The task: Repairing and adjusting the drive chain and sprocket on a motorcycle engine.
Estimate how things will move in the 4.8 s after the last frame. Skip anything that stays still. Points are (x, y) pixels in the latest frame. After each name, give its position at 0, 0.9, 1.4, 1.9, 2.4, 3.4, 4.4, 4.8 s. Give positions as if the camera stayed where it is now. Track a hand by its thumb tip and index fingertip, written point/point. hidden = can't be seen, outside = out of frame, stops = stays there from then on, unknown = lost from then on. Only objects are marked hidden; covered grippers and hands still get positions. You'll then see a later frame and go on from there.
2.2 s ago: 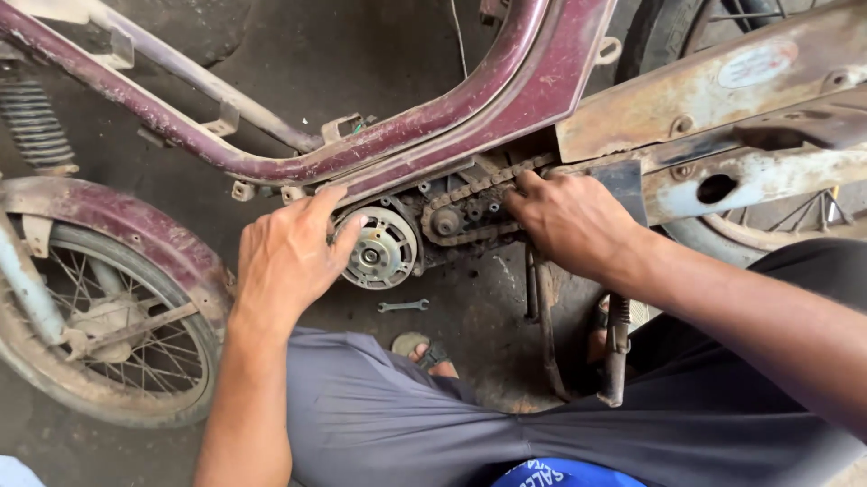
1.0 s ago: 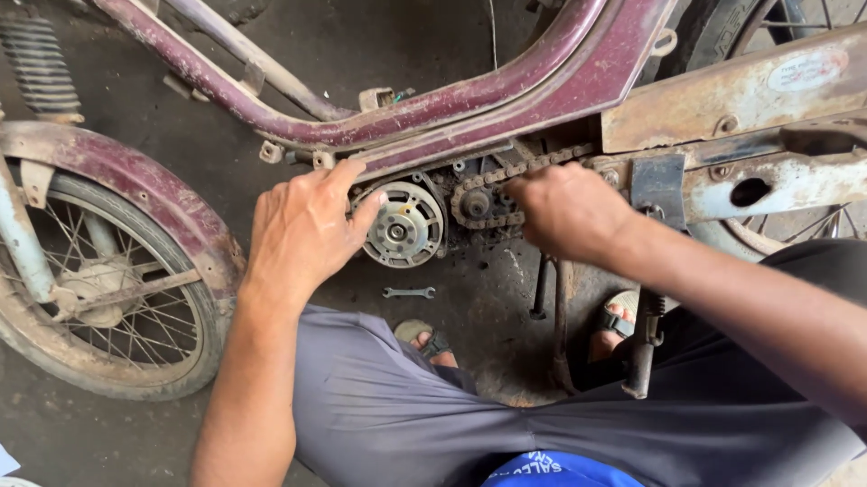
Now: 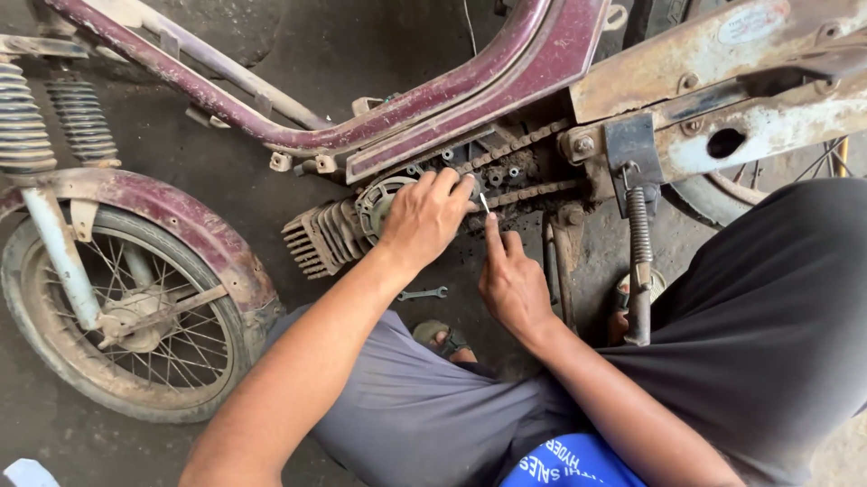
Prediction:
left hand: (470, 204)/(465, 179) (466, 198)/(464, 178) (464, 201)/(464, 184) (464, 205)/(468, 182) (468, 210)/(470, 188) (463, 210)/(466, 187) (446, 193)/(454, 193) (452, 198)/(460, 192)
right hand: (492, 259)/(494, 215) (484, 263)/(487, 213) (493, 255)/(488, 203) (493, 262)/(487, 214) (480, 276)/(486, 223) (492, 260)/(494, 221) (514, 230)/(491, 205) (514, 243)/(490, 206)

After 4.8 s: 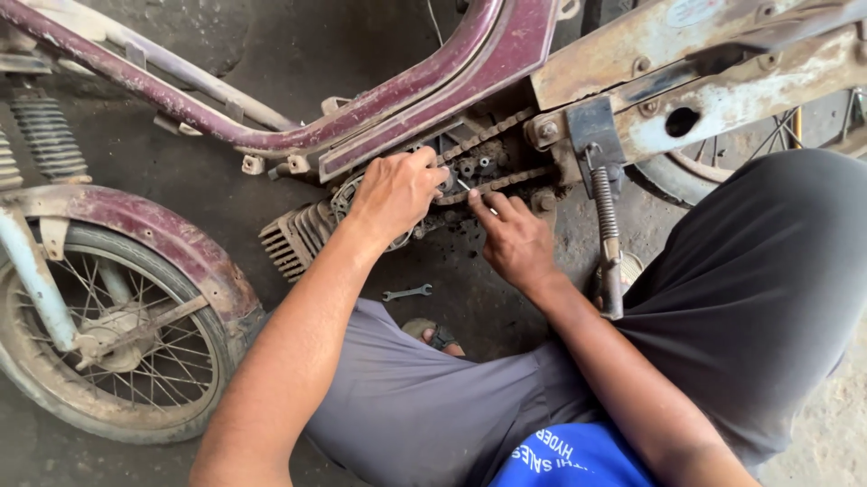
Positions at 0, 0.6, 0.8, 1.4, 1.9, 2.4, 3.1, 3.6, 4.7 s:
small metal screwdriver: (469, 191) (469, 197) (480, 188) (459, 182) (445, 168) (444, 161) hidden hidden hidden
left hand: (434, 186)/(441, 180) (424, 229)/(425, 226) (463, 312)/(465, 312) (469, 308)/(467, 309) (472, 316)/(468, 319) (466, 320)/(466, 326) (445, 317)/(439, 311) (466, 322)/(449, 312) (446, 318)/(433, 315)
right hand: (498, 228)/(471, 192) (498, 221)/(477, 192) (511, 209)/(482, 185) (486, 221)/(459, 187) (459, 220)/(454, 176) (451, 208)/(452, 166) (505, 183)/(486, 168) (484, 144)/(457, 146) (488, 129)/(463, 144)

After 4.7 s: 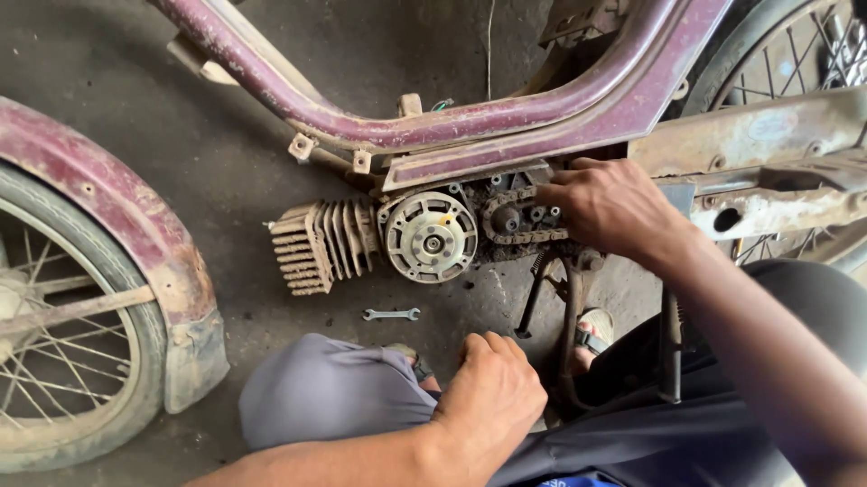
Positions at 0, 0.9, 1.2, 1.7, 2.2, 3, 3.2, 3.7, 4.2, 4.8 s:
small metal screwdriver: hidden hidden (548, 236) (557, 239) (543, 240) (521, 241) (521, 241) (521, 239) (537, 240) (506, 238)
left hand: (502, 390)/(484, 383) (498, 373)/(479, 366) (497, 372)/(477, 360) (496, 366)/(477, 359) (497, 358)/(487, 353) (520, 333)/(506, 308) (518, 339)/(506, 309) (514, 339)/(505, 306) (495, 332)/(496, 314) (492, 334)/(491, 316)
right hand: (571, 194)/(532, 197) (597, 253)/(570, 221) (598, 256)/(556, 230) (604, 278)/(566, 232) (571, 267)/(538, 228) (576, 277)/(531, 232) (583, 262)/(540, 230) (575, 278)/(535, 235) (583, 276)/(545, 236) (559, 247)/(521, 236)

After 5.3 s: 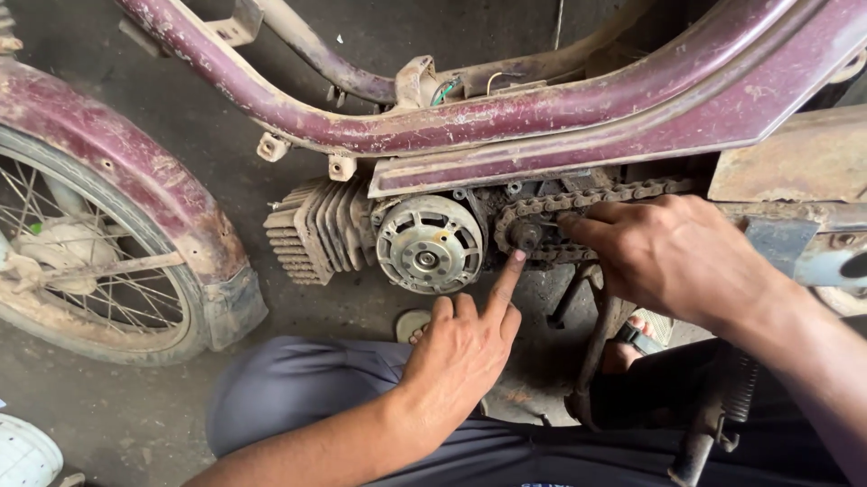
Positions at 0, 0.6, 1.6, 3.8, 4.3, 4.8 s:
left hand: (471, 332)/(473, 316) (471, 331)/(479, 309) (491, 347)/(484, 300) unknown
right hand: (615, 244)/(559, 220) (612, 220)/(581, 210) (623, 210)/(592, 187) (584, 189)/(585, 183) (615, 208)/(583, 193) (595, 228)/(567, 208)

